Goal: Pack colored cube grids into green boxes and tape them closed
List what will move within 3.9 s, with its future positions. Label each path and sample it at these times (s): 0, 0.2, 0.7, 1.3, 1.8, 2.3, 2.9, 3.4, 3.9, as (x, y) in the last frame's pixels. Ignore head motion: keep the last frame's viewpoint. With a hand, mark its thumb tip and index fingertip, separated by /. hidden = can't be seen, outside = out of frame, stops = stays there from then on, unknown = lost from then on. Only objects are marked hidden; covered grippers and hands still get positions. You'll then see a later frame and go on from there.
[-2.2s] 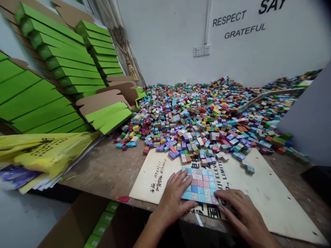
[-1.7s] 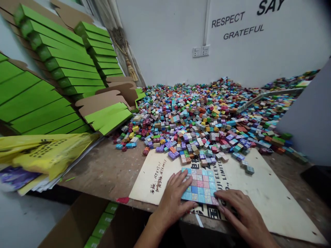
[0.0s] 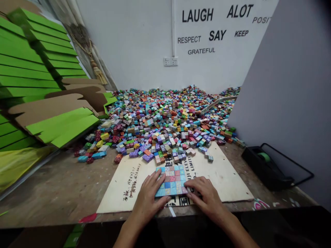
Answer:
left hand: (168, 197)/(167, 175) (167, 196)/(166, 175) (167, 197)/(166, 175) (168, 197)/(167, 175) (166, 197)/(163, 173) (176, 164)/(169, 146) (171, 164)/(167, 149) stops
right hand: (189, 195)/(185, 186) (189, 194)/(185, 186) (189, 194)/(185, 185) (190, 195)/(185, 186) (197, 187)/(192, 174) (191, 159)/(193, 144) (192, 159)/(190, 149) stops

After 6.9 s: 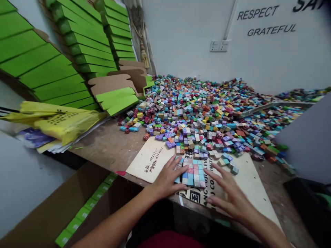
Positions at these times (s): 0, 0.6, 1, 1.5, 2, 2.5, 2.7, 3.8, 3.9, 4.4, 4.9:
pastel cube grid: (190, 172) (186, 165) (190, 166) (191, 166) (191, 164) (189, 164) (189, 165) (191, 155) (191, 153) stops
left hand: (187, 190)/(188, 167) (187, 165)/(189, 147) (190, 135)/(191, 128) (187, 178)/(193, 155) (184, 150)/(188, 149) (172, 148)/(175, 140) (183, 179)/(187, 157) (191, 168)/(193, 146) (190, 166)/(192, 145) (189, 161)/(191, 141) (190, 166)/(193, 142)
right hand: (207, 192)/(205, 173) (194, 171)/(192, 153) (190, 141)/(190, 129) (189, 148)/(186, 137) (191, 145)/(188, 134) (180, 141)/(180, 131) (198, 181)/(190, 156) (215, 150)/(206, 145) (204, 157)/(198, 146) (196, 153)/(192, 144) (198, 162)/(193, 144)

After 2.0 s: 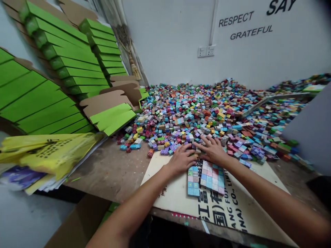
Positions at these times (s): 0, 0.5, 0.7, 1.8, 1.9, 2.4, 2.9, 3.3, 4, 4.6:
pastel cube grid: (207, 178) (205, 180) (205, 181) (205, 167) (204, 165) (201, 163) (201, 164) (201, 163) (199, 163) (199, 162)
left hand: (196, 164)/(199, 161) (184, 164)/(184, 153) (204, 200)/(202, 171) (208, 184)/(205, 157) (206, 181)/(203, 156) (203, 175)/(200, 151) (206, 181)/(204, 153) (208, 179)/(204, 152) (202, 178)/(199, 156) (195, 175)/(195, 159)
right hand: (201, 155)/(195, 144) (190, 154)/(186, 142) (218, 196)/(204, 169) (228, 158)/(217, 153) (219, 167)/(209, 156) (210, 165)/(203, 155) (213, 174)/(203, 153) (214, 174)/(202, 151) unknown

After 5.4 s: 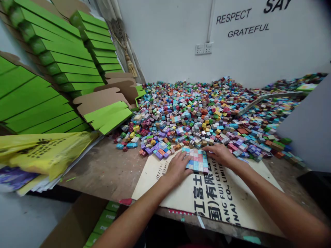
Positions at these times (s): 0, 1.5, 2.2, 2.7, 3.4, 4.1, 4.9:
left hand: (192, 172)/(190, 157) (207, 177)/(206, 157) unknown
right hand: (207, 153)/(202, 149) (217, 153)/(214, 147) (215, 159)/(210, 154) (219, 172)/(211, 161) (222, 153)/(217, 147) (210, 155)/(208, 154) (220, 150)/(214, 147)

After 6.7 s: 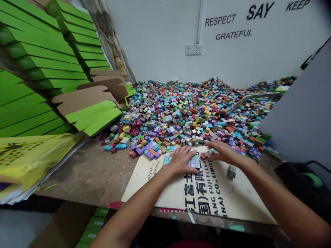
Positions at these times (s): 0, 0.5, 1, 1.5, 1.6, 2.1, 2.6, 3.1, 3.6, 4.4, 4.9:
left hand: (199, 174)/(197, 153) (198, 172)/(198, 156) (198, 173)/(198, 157) (198, 173)/(197, 156) (198, 173)/(198, 154) (200, 172)/(199, 155) (201, 173)/(200, 154) (198, 177)/(198, 161) (158, 155)/(162, 147) (199, 175)/(196, 152) (198, 170)/(195, 152)
right hand: (208, 160)/(202, 148) (199, 150)/(199, 148) (201, 154)/(195, 146) (197, 153)/(193, 147) (196, 152)/(193, 146) (199, 149)/(192, 146) (204, 161)/(200, 156) (213, 156)/(209, 151) (208, 155)/(206, 153) (203, 159)/(199, 149) (203, 161)/(197, 155)

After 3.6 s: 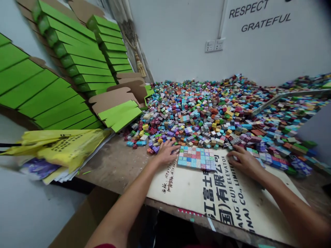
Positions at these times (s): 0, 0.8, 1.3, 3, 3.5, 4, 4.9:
pastel cube grid: (197, 158) (197, 158) (197, 158) (199, 158) (200, 160) (194, 158) (204, 156)
open green cardboard box: (114, 104) (114, 104) (114, 104) (114, 104) (114, 104) (114, 104) (108, 99)
left hand: (176, 153)/(179, 146) (220, 178)/(217, 154) (219, 173)/(215, 154) (226, 176)/(226, 161) (192, 154)/(191, 143) (107, 115)/(103, 108) (102, 110)/(100, 110)
right hand: (230, 158)/(228, 156) (224, 162)/(220, 151) (224, 164)/(217, 157) (235, 155)/(231, 150) (213, 164)/(209, 152) (182, 163)/(175, 153) (156, 154)/(153, 152)

